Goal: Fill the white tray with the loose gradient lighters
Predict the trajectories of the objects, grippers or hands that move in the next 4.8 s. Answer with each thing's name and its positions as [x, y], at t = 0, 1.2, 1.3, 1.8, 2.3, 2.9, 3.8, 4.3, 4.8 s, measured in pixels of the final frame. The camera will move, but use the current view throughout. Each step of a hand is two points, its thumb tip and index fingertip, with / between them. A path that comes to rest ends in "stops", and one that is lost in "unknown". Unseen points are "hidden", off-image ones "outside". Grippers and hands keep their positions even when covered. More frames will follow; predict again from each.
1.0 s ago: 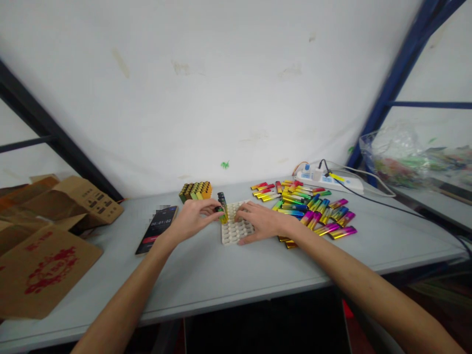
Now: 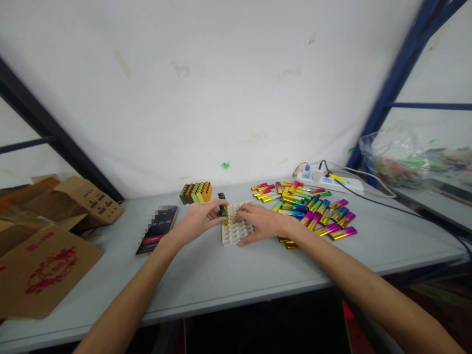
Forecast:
yellow-gold gradient lighter: [261, 193] [254, 190] [249, 198] [231, 206] [221, 201] [224, 204] [219, 209] stops
left hand: [229, 218]/[228, 207] [214, 201]/[215, 203] [216, 201]/[217, 204] [233, 211]/[230, 208] [225, 206]/[224, 199] [232, 210]/[230, 201] [228, 210]/[217, 222] [227, 207]/[225, 205] [220, 198]/[226, 188]
right hand: [241, 247]/[237, 224] [253, 194]/[251, 189] [245, 199]/[247, 192] [239, 207]/[235, 196] [247, 188]/[245, 188] [247, 189]/[248, 193] [246, 199]/[246, 202] stops

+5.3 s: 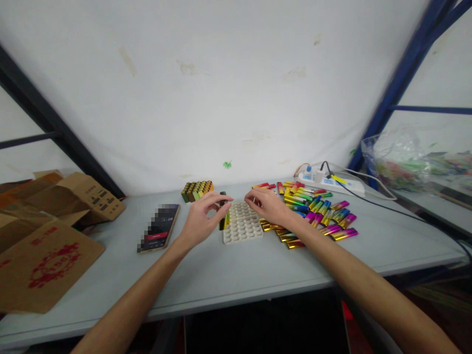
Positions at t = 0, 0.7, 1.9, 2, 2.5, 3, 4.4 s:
white slotted tray: [243, 222] [243, 222] [243, 222] [243, 222] [243, 222] [243, 222] [241, 208]
green-gold gradient lighter: hidden hidden hidden hidden hidden [275, 206] [267, 191]
left hand: [231, 205]/[233, 202] [233, 216]/[231, 215] [233, 213]/[234, 209] [230, 209]/[232, 203] [233, 223]/[229, 192] [232, 247]/[221, 187] [233, 228]/[225, 182]
right hand: [248, 201]/[247, 204] [248, 201]/[247, 204] [253, 200]/[251, 203] [256, 197]/[254, 198] [276, 206]/[270, 204] [274, 209]/[270, 208] [270, 193]/[265, 190]

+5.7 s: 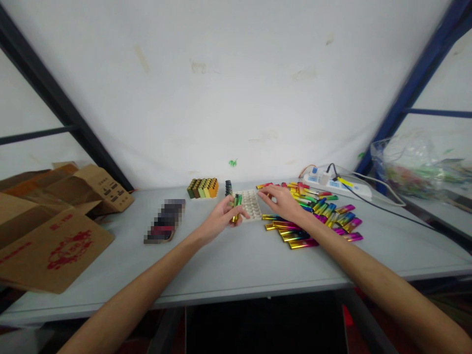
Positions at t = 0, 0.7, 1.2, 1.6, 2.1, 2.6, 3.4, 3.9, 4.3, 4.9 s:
green-gold gradient lighter: [237, 208] [226, 208] [225, 205] [224, 205] [229, 207] [230, 207] [230, 205] hidden hidden hidden
yellow-gold gradient lighter: hidden hidden hidden hidden hidden [265, 195] [267, 193] [257, 205] [243, 212] [235, 205]
left hand: [246, 207]/[239, 207] [230, 200]/[225, 215] [230, 192]/[229, 205] [232, 196]/[231, 202] [234, 208]/[235, 202] [233, 208]/[235, 201] [227, 199]/[230, 197] [244, 207]/[249, 214] [243, 202]/[249, 208] [243, 202]/[237, 209]
right hand: [260, 193]/[258, 197] [262, 193]/[263, 199] [262, 194]/[262, 199] [262, 194]/[263, 200] [262, 194]/[265, 202] [265, 192]/[265, 198] [271, 194]/[271, 194] [257, 197]/[254, 200] [248, 206]/[245, 205] [263, 187]/[260, 193]

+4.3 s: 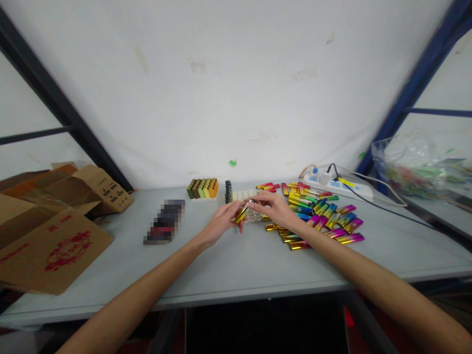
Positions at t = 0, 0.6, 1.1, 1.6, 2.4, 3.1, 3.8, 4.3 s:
yellow-gold gradient lighter: [243, 212] [235, 205] [230, 207] [230, 207] [231, 209] stops
left hand: [243, 202]/[249, 208] [243, 202]/[237, 209] [238, 206]/[228, 218] [241, 205]/[233, 212] [236, 202]/[234, 201] [232, 209]/[232, 208] [227, 201]/[230, 199] [229, 201]/[232, 200]
right hand: [248, 206]/[245, 205] [263, 187]/[260, 193] [261, 192]/[261, 199] [260, 194]/[264, 203] [261, 196]/[265, 205] [261, 197]/[265, 205] [278, 195]/[273, 188] [271, 195]/[271, 195]

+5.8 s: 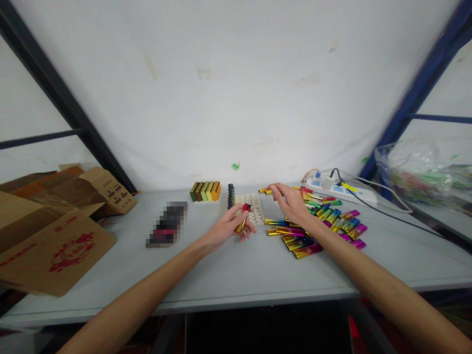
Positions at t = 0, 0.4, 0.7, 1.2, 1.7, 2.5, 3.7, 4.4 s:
red-gold gradient lighter: [243, 218] [238, 214] [235, 216] [233, 217] [230, 210] [232, 214] stops
left hand: [252, 212]/[250, 215] [249, 210]/[236, 226] [247, 215]/[236, 227] [249, 213]/[239, 222] [237, 204]/[231, 207] [236, 214]/[236, 210] [235, 208]/[236, 213] [244, 217]/[242, 225]
right hand: [272, 188]/[267, 192] [269, 192]/[265, 198] [268, 192]/[265, 199] [268, 193]/[265, 200] [266, 195]/[265, 202] [267, 194]/[266, 202] [280, 198]/[275, 191] [266, 194]/[264, 192]

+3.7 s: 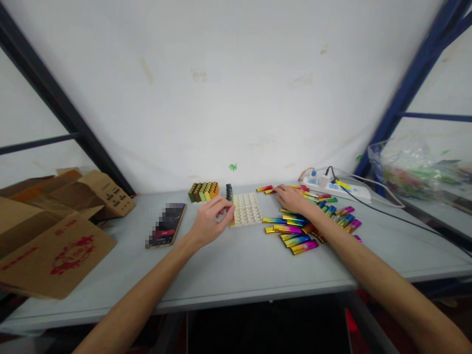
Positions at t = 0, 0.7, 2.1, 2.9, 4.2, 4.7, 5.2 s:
red-gold gradient lighter: [265, 189] [265, 192] [238, 214] [233, 215] [236, 179] [235, 187] [235, 188]
left hand: [233, 207]/[234, 212] [241, 215]/[240, 224] [246, 207]/[247, 214] [245, 214]/[232, 227] [244, 172]/[242, 176] [241, 186]/[240, 186] [241, 183]/[239, 185]
right hand: [278, 197]/[272, 190] [263, 193]/[261, 192] [262, 194]/[257, 194] [260, 197]/[260, 204] [262, 195]/[263, 202] [262, 196]/[266, 205] [270, 191]/[271, 196]

